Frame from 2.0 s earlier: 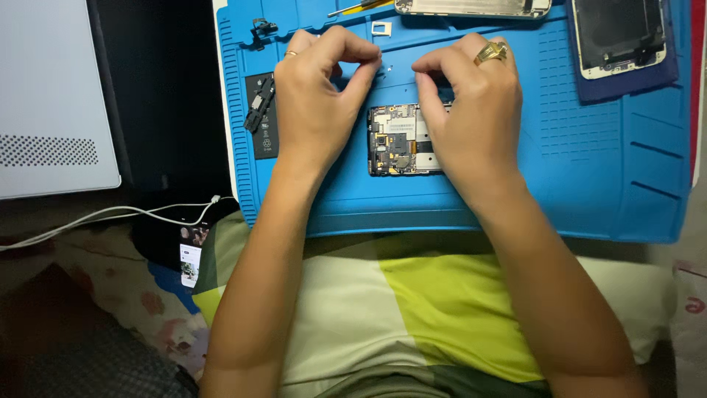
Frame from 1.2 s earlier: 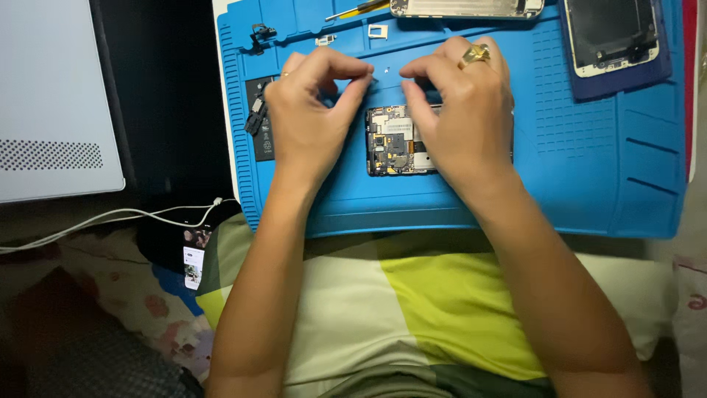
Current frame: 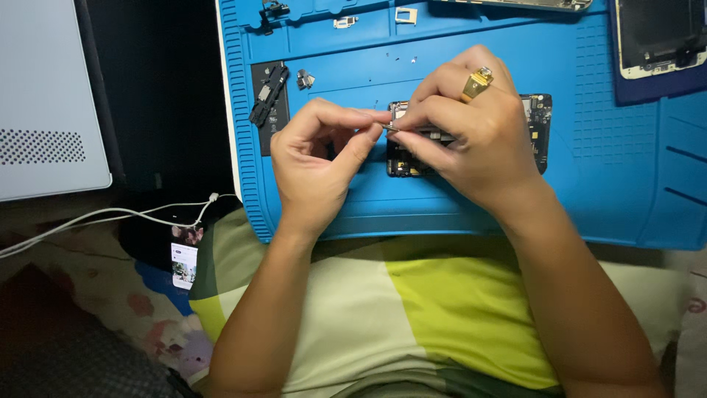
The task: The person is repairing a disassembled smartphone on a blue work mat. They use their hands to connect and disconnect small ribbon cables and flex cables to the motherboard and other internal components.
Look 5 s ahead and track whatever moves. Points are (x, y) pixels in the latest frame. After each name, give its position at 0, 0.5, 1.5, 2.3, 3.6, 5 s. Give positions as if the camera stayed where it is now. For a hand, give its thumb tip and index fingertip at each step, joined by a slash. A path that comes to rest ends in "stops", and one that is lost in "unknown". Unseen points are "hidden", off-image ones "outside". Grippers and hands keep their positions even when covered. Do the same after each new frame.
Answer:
small silver screwdriver bit: (386, 127) (387, 128) (389, 175) (364, 197) stops
left hand: (378, 126)/(367, 126) (381, 127)/(374, 127) (380, 172)/(384, 172) (394, 179)/(390, 176) (393, 169)/(394, 173) (397, 177)/(398, 175)
right hand: (387, 120)/(405, 127) (383, 124)/(406, 130) (411, 170)/(416, 132) stops

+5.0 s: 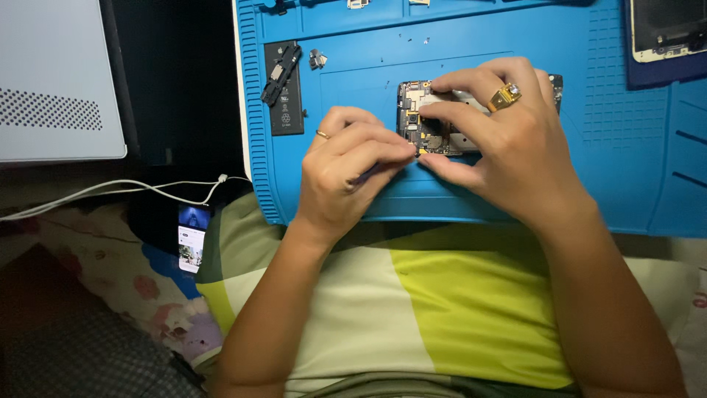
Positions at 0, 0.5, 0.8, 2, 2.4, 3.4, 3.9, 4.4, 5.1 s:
opened smartphone chassis with motherboard: (478, 116) (478, 116) (478, 116) (478, 116) (477, 117) (454, 136) (456, 131) (456, 131) (448, 136)
small silver screwdriver bit: (373, 172) (374, 172) (376, 172) (337, 162) (339, 151) hidden hidden hidden (329, 117)
left hand: (408, 153)/(408, 151) (407, 152)/(405, 151) (411, 155)/(409, 151) (379, 135)/(379, 132) (372, 127)/(373, 124) (355, 97)/(356, 90) (317, 76)/(320, 70) (330, 91)/(339, 85) (256, 84)/(258, 77)
right hand: (420, 148)/(426, 109) (420, 149)/(426, 110) (420, 150)/(425, 111) (423, 146)/(409, 117) (415, 141)/(404, 136) (424, 181)/(444, 123) (574, 42)/(573, 45) (637, 9)/outside (450, 176)/(435, 106)

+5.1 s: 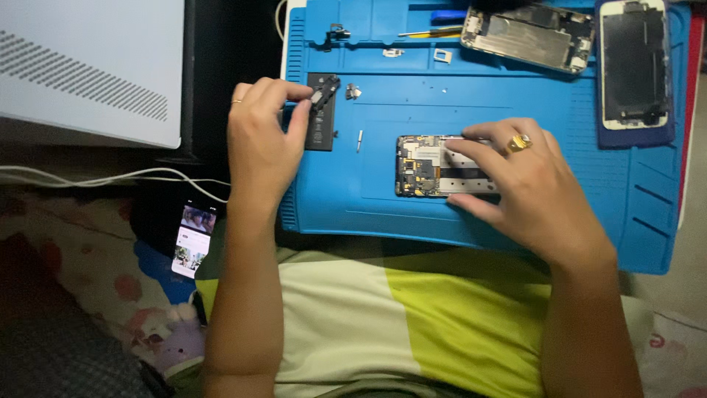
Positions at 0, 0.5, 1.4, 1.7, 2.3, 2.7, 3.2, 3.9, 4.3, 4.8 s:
opened smartphone chassis with motherboard: (458, 167) (463, 171) (489, 177) (485, 180) (480, 186) (488, 171) stops
black plastic speaker module: (323, 96) (320, 90) (361, 111) (388, 151) (396, 167) (421, 173) (436, 175) (434, 172) stops
left hand: (304, 103)/(308, 98) (313, 105)/(311, 87) (368, 132)/(359, 80) (385, 148)/(386, 124) (390, 154)/(398, 138) (417, 178)/(420, 146) (442, 206)/(433, 157) (427, 198)/(425, 160) (428, 203)/(427, 161) (426, 197)/(426, 145)
right hand: (456, 201)/(450, 142) (451, 205)/(469, 129) (504, 183)/(529, 153) (512, 213)/(530, 162) (452, 229)/(447, 170) (428, 179)/(433, 177) (443, 174)/(450, 189) (445, 208)/(455, 160) (447, 204)/(439, 172) (444, 198)/(439, 174)

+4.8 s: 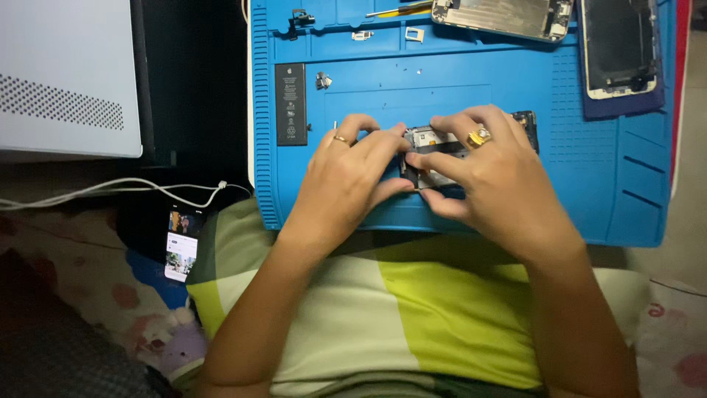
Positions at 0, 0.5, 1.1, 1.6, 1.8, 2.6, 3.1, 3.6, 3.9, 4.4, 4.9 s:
small silver screwdriver bit: (335, 125) (335, 125) (350, 112) (364, 101) (378, 102) (386, 108) (402, 132) (404, 135) (403, 135) (402, 133) (406, 127)
left hand: (408, 186)/(401, 132) (327, 125)/(337, 102) (332, 135)/(344, 109) (359, 98)/(365, 98) (375, 94)/(374, 97) (380, 103)/(384, 102) (395, 126)/(404, 124) (401, 128)/(406, 126) (397, 126)/(404, 124) (400, 126)/(405, 125) (403, 122)/(398, 124)
right hand: (425, 186)/(418, 162) (411, 188)/(421, 164) (407, 188)/(415, 159) (405, 191)/(415, 159) (404, 187)/(416, 159) (405, 158)/(419, 129) (409, 138)/(414, 132) (414, 133)/(417, 137) (415, 132)/(414, 136) (410, 140)/(417, 127) (401, 159)/(427, 119)

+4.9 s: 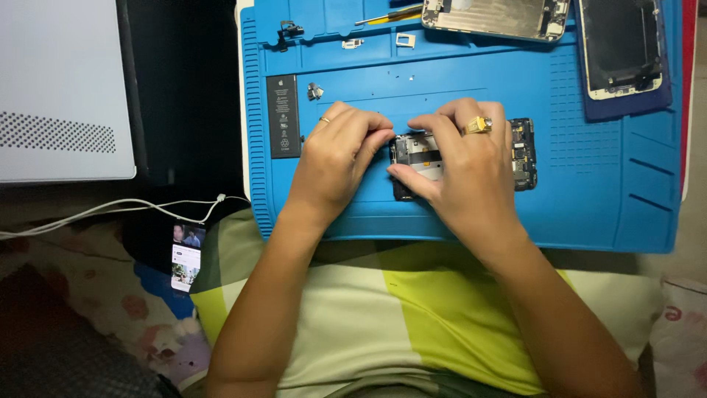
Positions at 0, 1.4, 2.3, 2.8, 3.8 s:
left hand: (390, 131)/(384, 133) (405, 133)/(401, 134) (406, 135)/(407, 129) stops

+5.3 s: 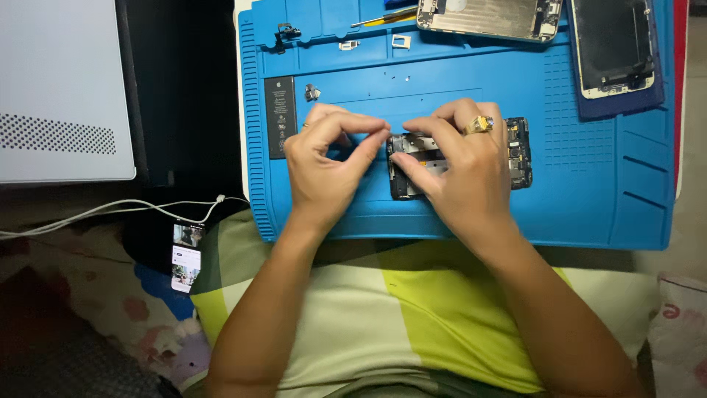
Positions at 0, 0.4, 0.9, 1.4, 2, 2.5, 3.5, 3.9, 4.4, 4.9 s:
small silver screwdriver bit: (388, 134) (397, 143) (398, 140) (389, 140) hidden hidden hidden (471, 164) (451, 157) (446, 167)
left hand: (386, 130)/(382, 126) (393, 137)/(390, 138) (392, 137)/(391, 138) (385, 137)/(382, 137) (393, 144)/(390, 147) (399, 149)/(396, 152) (383, 133)/(389, 134) (361, 128)/(372, 126) (363, 135)/(374, 134) (374, 141)/(383, 138)
right hand: (395, 152)/(409, 127) (404, 141)/(405, 143) (404, 140)/(407, 143) (391, 161)/(409, 132) (390, 170)/(413, 124) (395, 170)/(411, 125) (432, 166)/(434, 138) (493, 157)/(492, 150) (463, 151)/(480, 156) (471, 167)/(476, 170)

